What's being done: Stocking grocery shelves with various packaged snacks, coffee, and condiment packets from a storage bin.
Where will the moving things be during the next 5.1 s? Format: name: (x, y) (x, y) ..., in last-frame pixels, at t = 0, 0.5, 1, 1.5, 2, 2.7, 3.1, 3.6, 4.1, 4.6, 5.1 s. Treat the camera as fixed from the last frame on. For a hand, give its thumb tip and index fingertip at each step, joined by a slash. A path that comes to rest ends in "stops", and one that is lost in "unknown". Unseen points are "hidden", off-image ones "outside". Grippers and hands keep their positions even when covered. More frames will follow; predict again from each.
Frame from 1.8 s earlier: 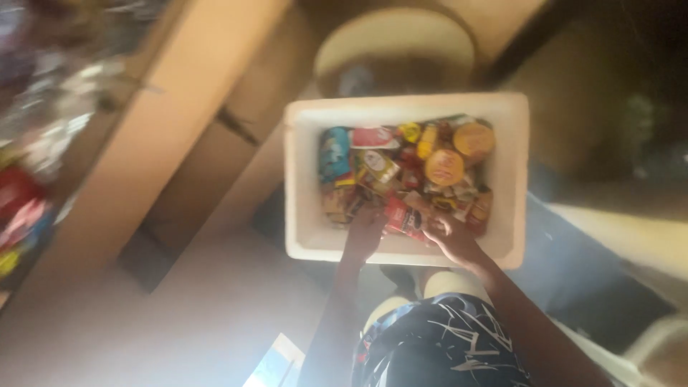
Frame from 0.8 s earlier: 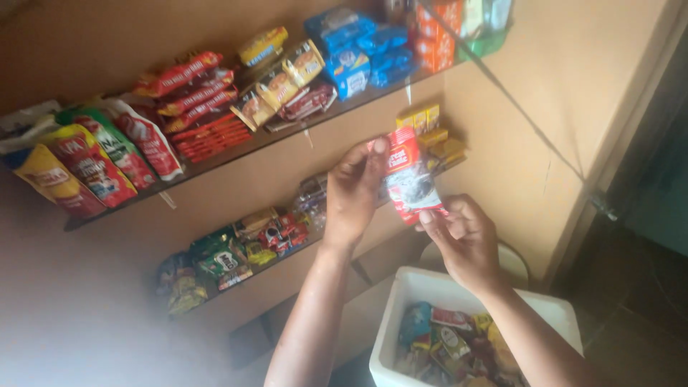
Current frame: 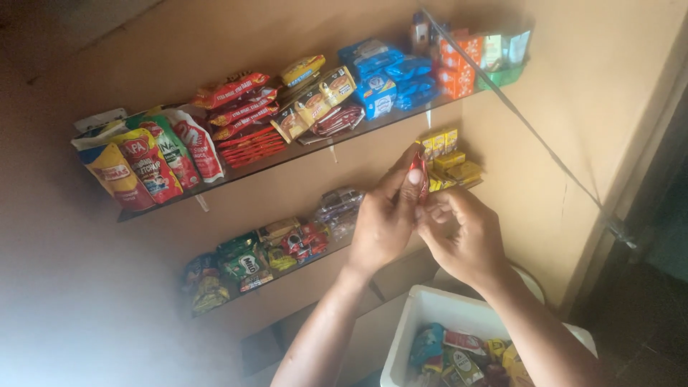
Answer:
red coffee sachet: (419, 181) (426, 185) (445, 179) (441, 175) (465, 239) (426, 299) (361, 284) (303, 242) (301, 240) (298, 234) (293, 223)
left hand: (417, 176)/(415, 148) (430, 179)/(422, 163) (432, 174)/(425, 154) (428, 175)/(430, 163) (445, 228)/(448, 222) (412, 306)/(407, 307) (354, 296)/(339, 287) (308, 258)/(287, 249) (313, 252)/(301, 243) (304, 247)/(300, 237) (300, 237)/(295, 232)
right hand: (420, 208)/(428, 203) (437, 206)/(445, 203) (454, 201)/(469, 184) (455, 200)/(463, 190) (480, 260)/(479, 240) (447, 291)/(442, 283) (382, 281)/(377, 269) (324, 243)/(321, 237) (320, 247)/(313, 233) (318, 238)/(313, 232) (314, 226)/(306, 222)

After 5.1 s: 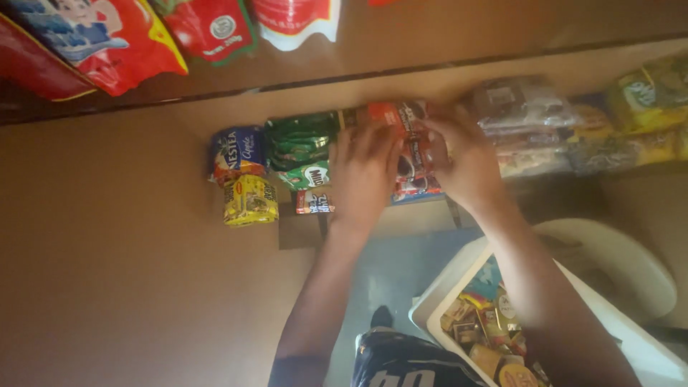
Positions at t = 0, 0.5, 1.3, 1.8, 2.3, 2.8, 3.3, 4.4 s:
red coffee sachet: (399, 116) (402, 75) stops
red coffee sachet: hidden hidden hidden hidden hidden (522, 358) (661, 357) hidden
left hand: (399, 148)/(393, 133) (473, 190)/(475, 176) outside (516, 364)/(508, 363) (501, 365)/(494, 355) (508, 349)/(508, 350) (680, 332)/(660, 318) unknown
right hand: (436, 135)/(423, 120) (483, 193)/(481, 180) outside (514, 376)/(511, 371) (495, 379)/(497, 373) (533, 381)/(549, 369) (663, 382)/(626, 350) unknown

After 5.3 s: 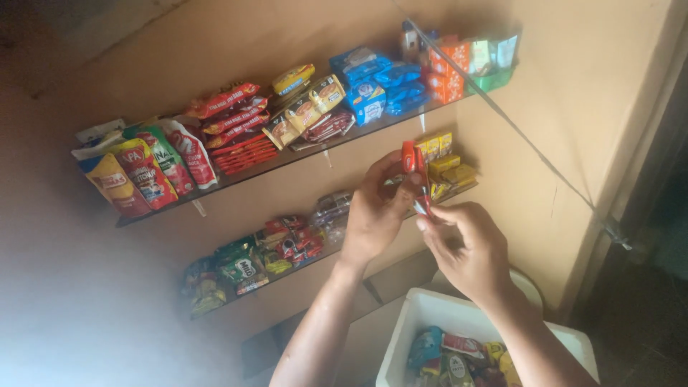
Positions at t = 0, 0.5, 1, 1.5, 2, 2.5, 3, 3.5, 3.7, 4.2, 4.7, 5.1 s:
red coffee sachet: (416, 177) (431, 202) (481, 243) (440, 300) (340, 263) (306, 232) (307, 235) (296, 221) stops
left hand: (415, 180)/(404, 152) (424, 198)/(416, 195) (465, 251)/(460, 253) (418, 299)/(424, 318) (317, 271)/(324, 285) (297, 242)/(291, 236) (301, 243)/(293, 235) (318, 252)/(311, 245) (356, 266)/(354, 262) outside outside outside
right hand: (429, 216)/(439, 205) (448, 215)/(452, 212) (508, 250)/(508, 237) (459, 283)/(452, 290) (352, 256)/(348, 241) (314, 230)/(309, 218) (316, 234)/(313, 225) (327, 243)/(323, 230) (363, 268)/(360, 257) (519, 386)/(520, 386) outside outside

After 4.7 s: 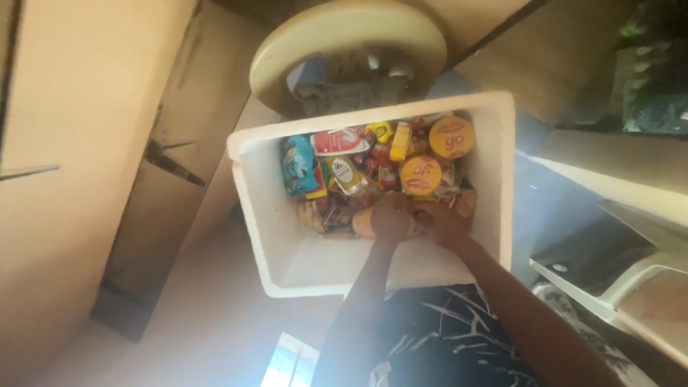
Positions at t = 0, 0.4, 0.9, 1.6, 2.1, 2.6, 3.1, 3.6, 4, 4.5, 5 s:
red coffee sachet: hidden hidden hidden (354, 206) (287, 300) hidden hidden hidden hidden hidden hidden
left hand: (407, 202)/(405, 199) (383, 181)/(384, 177) (379, 181)/(379, 179) (337, 211)/(337, 201) (245, 297)/(254, 267) unknown
right hand: (422, 213)/(416, 206) (375, 212)/(376, 185) (363, 179)/(377, 159) (377, 202)/(374, 195) (310, 338)/(298, 303) unknown

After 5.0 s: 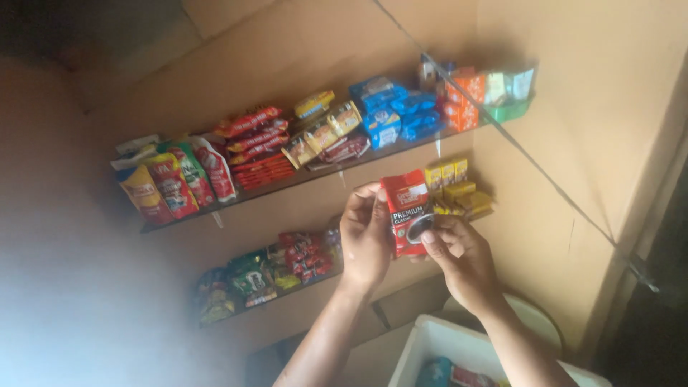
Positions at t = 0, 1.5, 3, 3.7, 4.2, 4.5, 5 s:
red coffee sachet: (409, 214) (432, 324) (309, 239) stops
left hand: (379, 198)/(383, 190) (406, 317)/(409, 324) (307, 245)/(297, 233) (314, 252)/(300, 232) (327, 256)/(321, 237) (393, 303)/(391, 289) outside
right hand: (429, 236)/(425, 219) (441, 315)/(438, 321) (315, 239)/(311, 227) (317, 243)/(311, 229) (332, 248)/(326, 237) (402, 294)/(399, 284) outside

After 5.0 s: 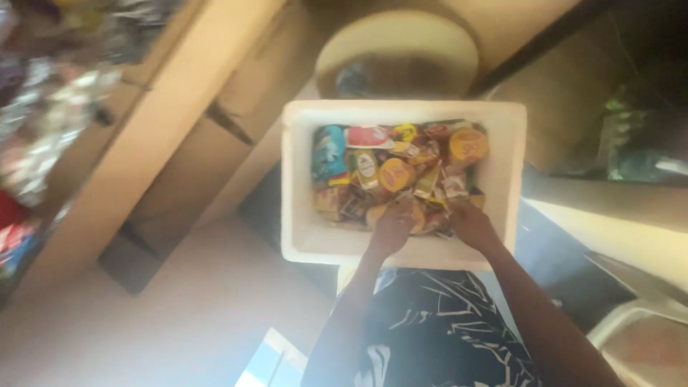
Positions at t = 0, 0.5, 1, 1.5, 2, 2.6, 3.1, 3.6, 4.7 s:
red coffee sachet: hidden hidden hidden (426, 187) (405, 215) (187, 306) hidden hidden hidden
left hand: (410, 218)/(410, 210) (434, 224)/(441, 213) (427, 188)/(427, 177) (423, 206)/(416, 192) (383, 214)/(378, 196) (44, 363)/(65, 306) unknown
right hand: (451, 211)/(453, 207) (440, 211)/(436, 202) (434, 173)/(442, 154) (428, 179)/(434, 178) (426, 214)/(420, 210) (265, 308)/(249, 244) unknown

